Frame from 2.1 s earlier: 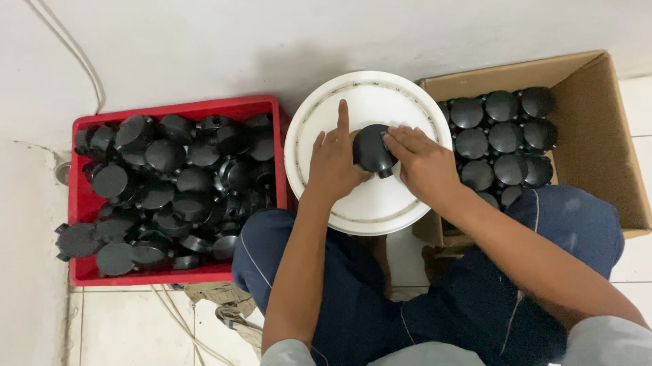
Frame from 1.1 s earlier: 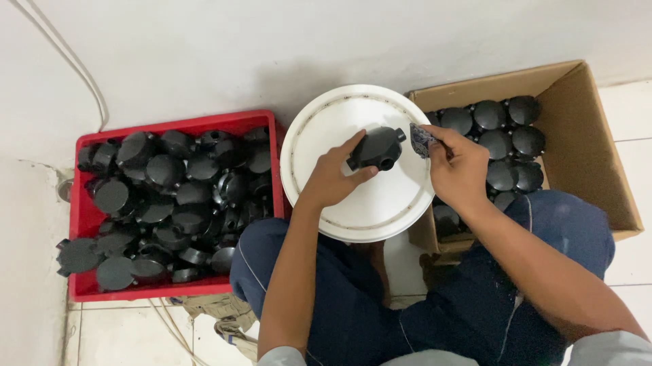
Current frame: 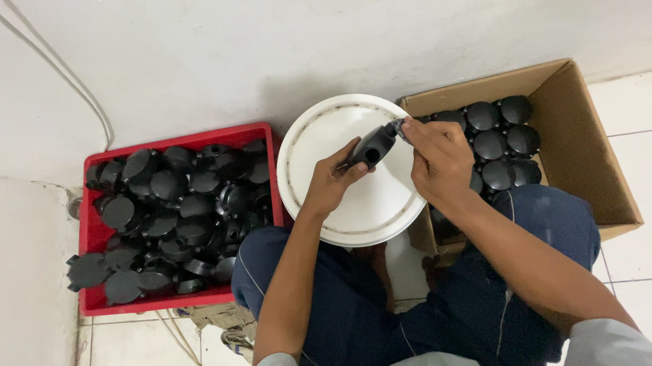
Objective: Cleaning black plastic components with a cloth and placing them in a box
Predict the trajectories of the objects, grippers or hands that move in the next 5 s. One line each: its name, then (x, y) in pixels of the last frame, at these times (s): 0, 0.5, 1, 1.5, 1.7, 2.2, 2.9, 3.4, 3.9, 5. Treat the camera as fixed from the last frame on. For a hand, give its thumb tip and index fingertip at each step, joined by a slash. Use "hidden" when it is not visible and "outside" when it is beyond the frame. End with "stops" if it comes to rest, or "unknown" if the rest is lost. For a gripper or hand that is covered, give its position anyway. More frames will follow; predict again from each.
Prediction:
black round plastic junction box: (371, 149) (370, 153) (363, 152) (365, 160) (362, 159) (359, 154) (361, 157) (358, 161) (348, 144) (364, 155)
small blue patterned cloth: (401, 128) (389, 133) (385, 156) (380, 142) (379, 153) (386, 141) (388, 144) (376, 156) (386, 162) (402, 160)
left hand: (369, 164)/(361, 139) (377, 171)/(362, 140) (360, 165)/(350, 141) (364, 172)/(354, 151) (364, 170)/(354, 151) (363, 165)/(349, 143) (362, 168)/(351, 143) (367, 165)/(353, 145) (357, 152)/(361, 141) (363, 171)/(358, 142)
right hand: (418, 136)/(400, 127) (407, 142)/(391, 134) (398, 153)/(387, 142) (375, 136)/(384, 134) (377, 152)/(388, 151) (381, 134)/(391, 131) (384, 147)/(388, 130) (388, 160)/(375, 152) (389, 161)/(380, 158) (406, 157)/(388, 156)

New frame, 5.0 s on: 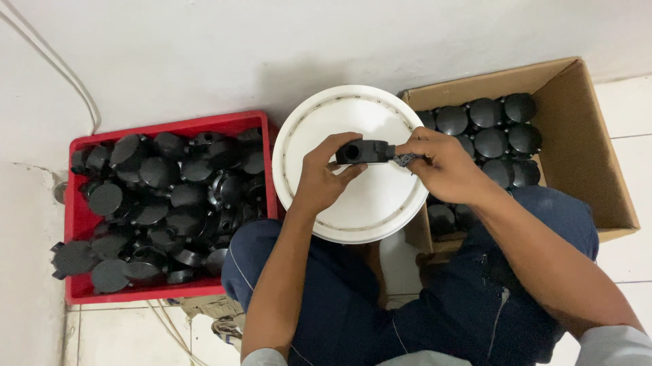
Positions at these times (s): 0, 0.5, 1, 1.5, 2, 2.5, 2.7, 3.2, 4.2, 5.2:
black round plastic junction box: (365, 151) (365, 145) (350, 139) (364, 146) (368, 159) (372, 155) (371, 156) (370, 156) (369, 157) (365, 161)
small blue patterned cloth: (404, 158) (423, 122) (399, 144) (418, 145) (405, 153) (369, 173) (382, 152) (381, 160) (368, 180) hidden
left hand: (363, 168)/(360, 137) (364, 159)/(346, 138) (347, 145)/(337, 142) (358, 147)/(349, 135) (377, 171)/(348, 137) (371, 178)/(358, 142) (375, 180)/(357, 143) (374, 183)/(357, 144) stops
right hand: (409, 154)/(390, 153) (427, 121)/(419, 112) (403, 144)/(388, 131) (422, 141)/(412, 136) (397, 148)/(399, 149) (378, 182)/(365, 176) (397, 157)/(383, 151) (393, 170)/(383, 166) (384, 181)/(371, 182) (369, 153)/(358, 146)

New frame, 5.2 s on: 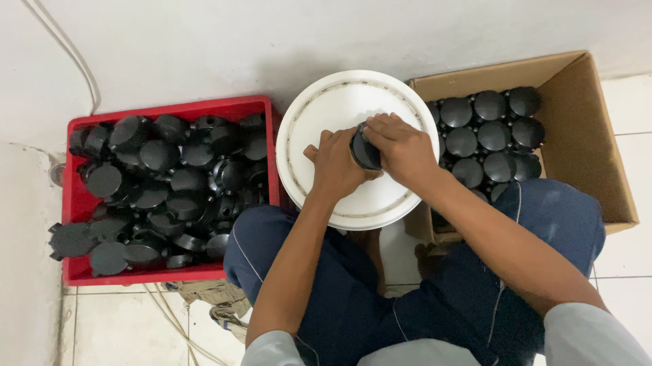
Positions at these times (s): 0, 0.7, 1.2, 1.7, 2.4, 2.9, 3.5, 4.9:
black round plastic junction box: (370, 146) (372, 145) (374, 145) (376, 145) (372, 128) (443, 137) (636, 125) (537, 190)
small blue patterned cloth: hidden (377, 123) (377, 129) (380, 161) (377, 179) (380, 175) (384, 170) (384, 170)
left hand: (377, 172)/(361, 134) (376, 165)/(361, 135) (375, 171)/(360, 133) (373, 168)/(361, 133) (378, 156)/(354, 102) (445, 158)/(427, 118) (602, 131)/(592, 110) (542, 181)/(527, 171)
right hand: (373, 139)/(363, 132) (374, 145)/(360, 139) (389, 142)/(377, 135) (389, 174)/(377, 172) (387, 188)/(382, 176) (466, 151)/(467, 128) outside (549, 164)/(551, 164)

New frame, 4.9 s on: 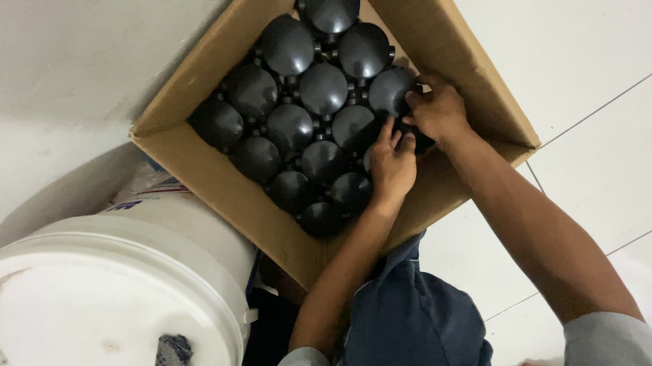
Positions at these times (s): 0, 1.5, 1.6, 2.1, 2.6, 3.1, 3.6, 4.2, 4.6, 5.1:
black round plastic junction box: (414, 136) (395, 284) (395, 284) hidden hidden hidden hidden hidden hidden hidden
black round plastic junction box: (61, 320) (61, 320) (61, 320) (61, 320) (61, 320) (55, 326) (53, 329) (53, 336) outside outside
left hand: (409, 134)/(391, 115) (127, 341)/(72, 277) outside outside outside outside/(36, 348) outside/(35, 346) outside/(38, 362) outside outside
right hand: (410, 94)/(417, 82) (248, 250)/(203, 207) (189, 300)/(119, 266) outside outside (47, 358)/(25, 330) outside/(3, 337) outside outside outside

